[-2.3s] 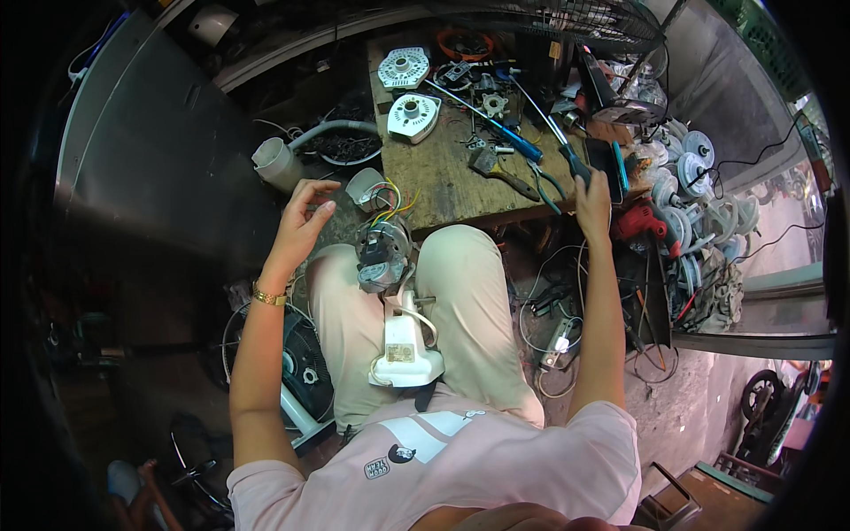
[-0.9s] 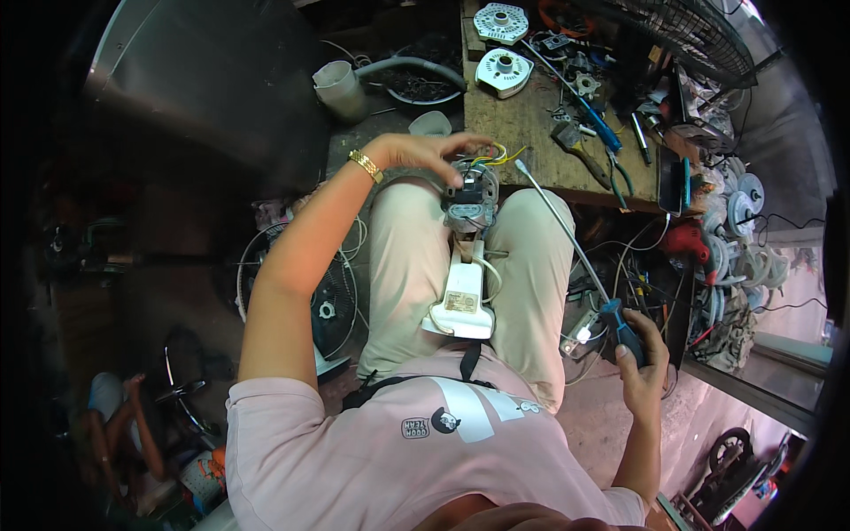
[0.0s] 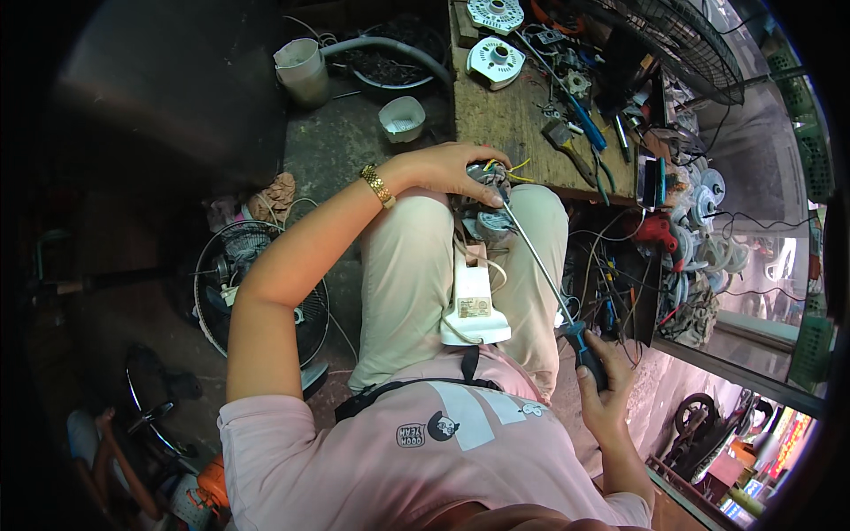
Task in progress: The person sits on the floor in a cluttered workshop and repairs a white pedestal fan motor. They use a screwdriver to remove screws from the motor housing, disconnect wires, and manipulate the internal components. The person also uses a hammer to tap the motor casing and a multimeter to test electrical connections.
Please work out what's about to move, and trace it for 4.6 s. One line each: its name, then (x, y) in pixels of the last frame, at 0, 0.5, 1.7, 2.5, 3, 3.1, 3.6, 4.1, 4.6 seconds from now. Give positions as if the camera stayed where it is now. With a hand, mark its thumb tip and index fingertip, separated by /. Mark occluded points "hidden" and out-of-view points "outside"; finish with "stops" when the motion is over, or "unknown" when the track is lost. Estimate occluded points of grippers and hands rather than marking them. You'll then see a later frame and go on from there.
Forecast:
long screwdriver with black and blue handle: (571, 327) (572, 326) (594, 320) (614, 269) (619, 257) (615, 251) (621, 237) (621, 239) (697, 186)
fan motor with white neck: (474, 252) (476, 253) (476, 253) (475, 251) (477, 246) (476, 245) (475, 240) (473, 246) (474, 232)
left hand: (494, 208)/(507, 168) (496, 207)/(508, 167) (500, 203)/(509, 164) (501, 197)/(503, 166) (495, 200)/(502, 162) (494, 202)/(503, 163) (491, 203)/(503, 165) (488, 204)/(499, 166) (478, 181)/(493, 135)
right hand: (583, 368)/(591, 335) (582, 370)/(589, 335) (604, 367)/(608, 330) (639, 307)/(636, 281) (643, 290)/(636, 262) (642, 282)/(635, 254) (649, 266)/(642, 244) (656, 280)/(644, 250) (718, 221)/(724, 181)

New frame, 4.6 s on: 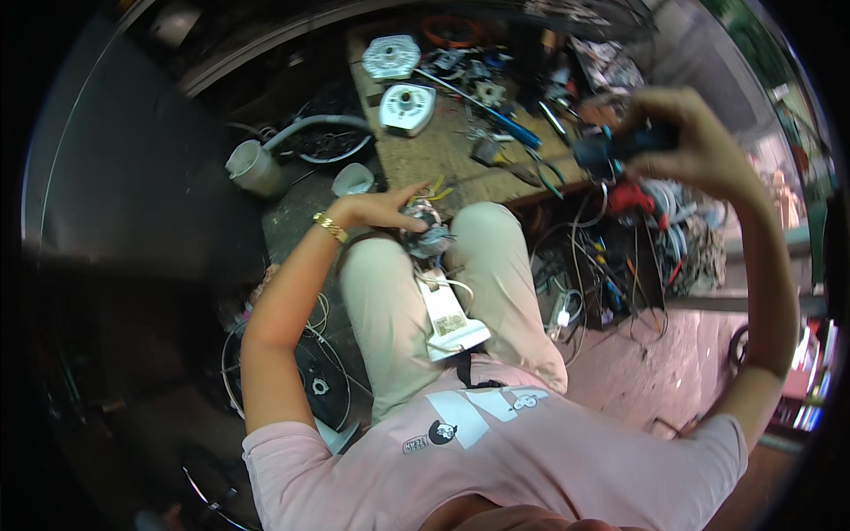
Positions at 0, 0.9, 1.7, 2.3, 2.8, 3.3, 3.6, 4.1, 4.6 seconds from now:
long screwdriver with black and blue handle: (594, 155) (455, 27) (522, 138) (584, 175) (569, 161) (562, 153) (563, 158) (563, 151) (581, 149)
fan motor with white neck: (433, 273) (433, 225) stops
orange and black pliers: hidden hidden hidden (530, 257) (578, 268) (579, 259) (589, 246) (614, 170) (702, 152)
left hand: (420, 228)/(426, 180) (459, 47)/(460, 33) (522, 160)/(522, 131) (583, 186)/(571, 180) (569, 163)/(556, 167) (565, 156)/(551, 155) (566, 161)/(554, 155) (558, 159)/(554, 142) (583, 163)/(580, 138)
right hand: (633, 178)/(622, 134) (534, 286)/(536, 274) (462, 253)/(459, 239) (526, 270)/(529, 250) (570, 284)/(575, 267) (572, 277)/(574, 261) (582, 265)/(582, 251) (619, 194)/(626, 164) (694, 168)/(686, 158)

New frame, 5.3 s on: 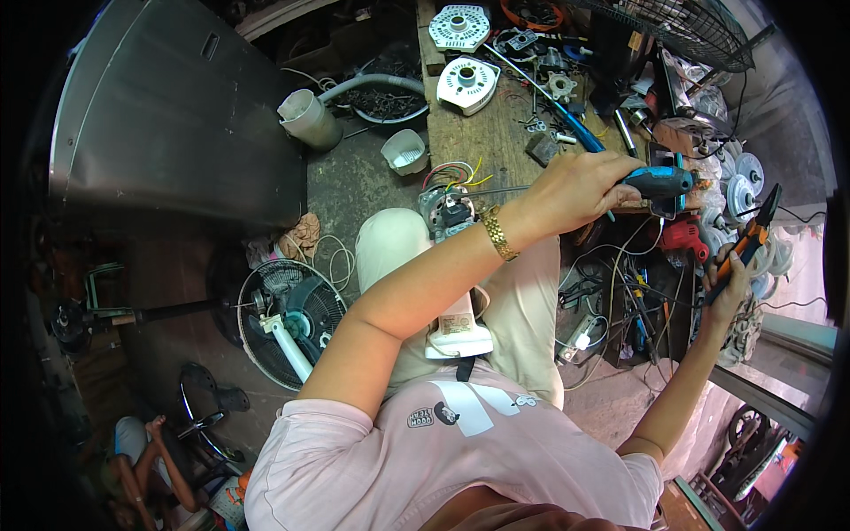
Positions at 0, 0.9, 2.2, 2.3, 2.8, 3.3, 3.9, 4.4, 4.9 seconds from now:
orange and black pliers: (754, 234) (743, 222) (736, 234) (736, 234) (733, 234) (730, 233) (692, 218) (794, 262) (758, 248)
left hand: (635, 197)/(639, 168) (635, 201)/(639, 178) (645, 212)/(634, 180) (645, 211)/(634, 179) (643, 210)/(626, 178) (646, 212)/(619, 184) (629, 198)/(620, 171) (637, 214)/(623, 186) (643, 202)/(615, 174)
right hand: (735, 253)/(740, 232) (724, 245)/(733, 223) (714, 256)/(728, 232) (714, 256)/(728, 232) (713, 257)/(724, 233) (711, 255)/(723, 232) (686, 255)/(703, 220) (756, 276)/(765, 254) (721, 272)/(740, 246)

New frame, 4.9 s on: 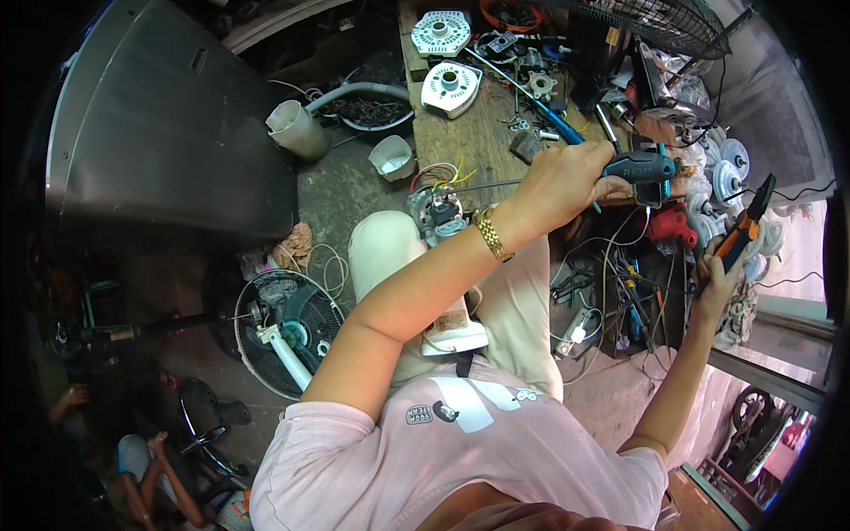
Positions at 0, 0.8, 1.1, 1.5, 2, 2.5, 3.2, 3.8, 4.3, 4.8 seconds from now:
long screwdriver with black and blue handle: (618, 169) (614, 164) (616, 164) (615, 164) (615, 162) (616, 163) (615, 134) (572, 244) (569, 248) (549, 288)
fan motor with white neck: (444, 230) (444, 230) (444, 230) (444, 230) (444, 230) (444, 230) (444, 230) (444, 230) (444, 230) (447, 266)
orange and black pliers: (745, 228) (728, 195) (710, 188) (712, 197) (696, 193) (826, 246) (734, 213) hidden hidden (579, 280)
left hand: (626, 191)/(597, 165) (622, 186)/(600, 165) (620, 186)/(600, 167) (624, 186)/(601, 163) (622, 184)/(601, 161) (622, 186)/(601, 165) (628, 163)/(603, 134) (583, 299)/(582, 300) (587, 304)/(600, 304) (448, 218)/(433, 163)
right hand: (710, 255)/(727, 229) (698, 236)/(718, 198) (684, 235)/(697, 191) (686, 245)/(702, 200) (677, 246)/(690, 194) (785, 223)/(793, 182) (702, 249)/(724, 217) (598, 291)/(598, 281) (596, 168)/(596, 158) (554, 279)/(554, 276)

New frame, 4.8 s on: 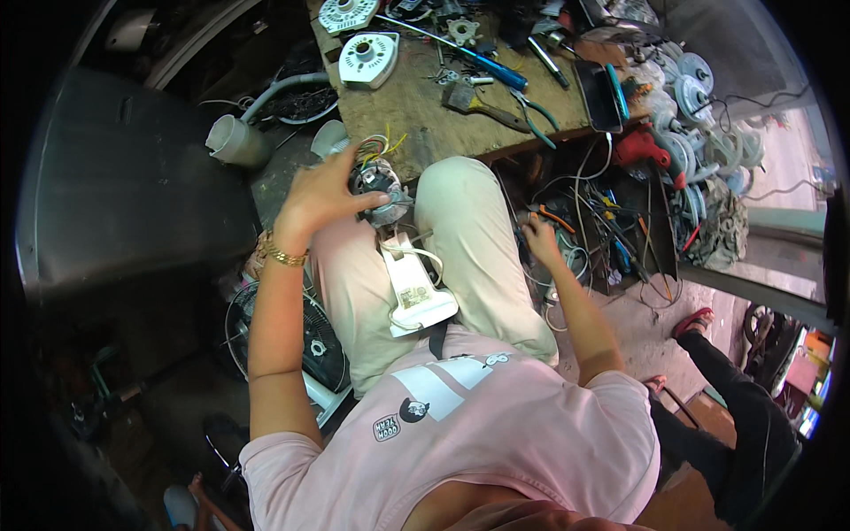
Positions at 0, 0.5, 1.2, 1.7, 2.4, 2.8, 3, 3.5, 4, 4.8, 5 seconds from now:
long screwdriver with black and blue handle: (521, 236) hidden hidden (570, 201) (474, 230) (472, 230) (469, 219) (446, 193) (449, 211) (430, 199) (392, 221)
fan motor with white neck: (396, 242) (387, 247) (386, 243) (387, 243) (391, 245) (391, 243) (392, 242) (390, 242) (349, 209) (349, 209) (377, 251)
small black capacitor: (377, 186) (368, 189) (372, 196) (378, 184) hidden hidden hidden hidden hidden hidden (359, 189)
left hand: (385, 193)/(360, 140) (381, 206)/(372, 154) (382, 220)/(375, 152) (389, 204)/(379, 147) (408, 191)/(380, 150) unknown
right hand: (523, 226)/(523, 223) (501, 223)/(500, 218) (476, 220)/(477, 213) (601, 221)/(596, 192) (516, 266)/(502, 232) (513, 266)/(499, 233) (507, 254)/(500, 216) (502, 230)/(466, 205) (476, 247)/(516, 179) (464, 276)/(489, 239) (514, 295)/(501, 203)

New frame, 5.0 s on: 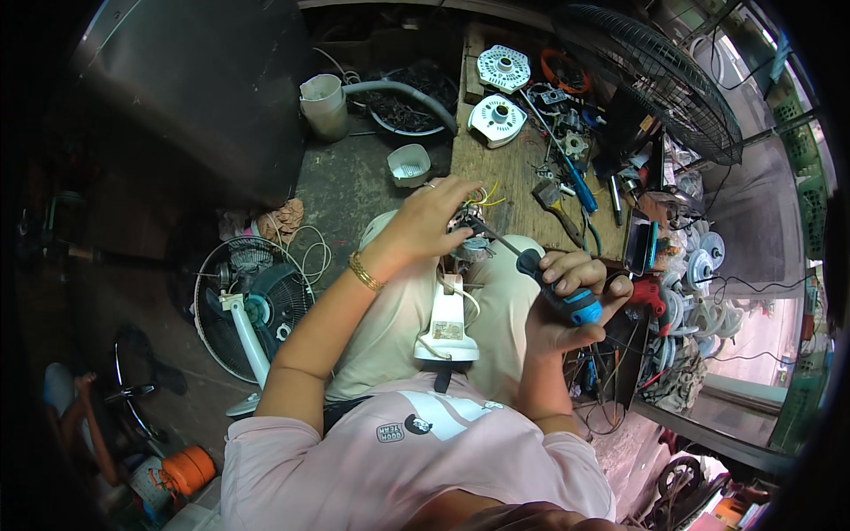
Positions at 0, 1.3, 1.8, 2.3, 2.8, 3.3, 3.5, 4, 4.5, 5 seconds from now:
long screwdriver with black and blue handle: (530, 263) (539, 252) (542, 256) (549, 253) (529, 243) (531, 254) (537, 246) (554, 247) (626, 180) (573, 178)
small black capacitor: (466, 220) (469, 225) (470, 226) (471, 224) (472, 218) (473, 219) (475, 219) (484, 221) (531, 164) (527, 167)
left hand: (467, 232)/(479, 187) (455, 232)/(484, 221) (456, 233)/(485, 221) (458, 233)/(484, 219) (459, 233)/(485, 215) (461, 232)/(485, 216) (463, 231)/(486, 214) (469, 234)/(492, 214) (522, 170)/(535, 157) (519, 178)/(532, 162)
right hand: (604, 344)/(605, 287) (617, 331)/(611, 287) (614, 333)/(601, 295) (576, 291)/(605, 265) (509, 243)/(527, 222) (510, 253)/(512, 229) (511, 246)/(510, 224) (534, 245)/(526, 229) (612, 171)/(609, 164) (557, 221)/(576, 216)

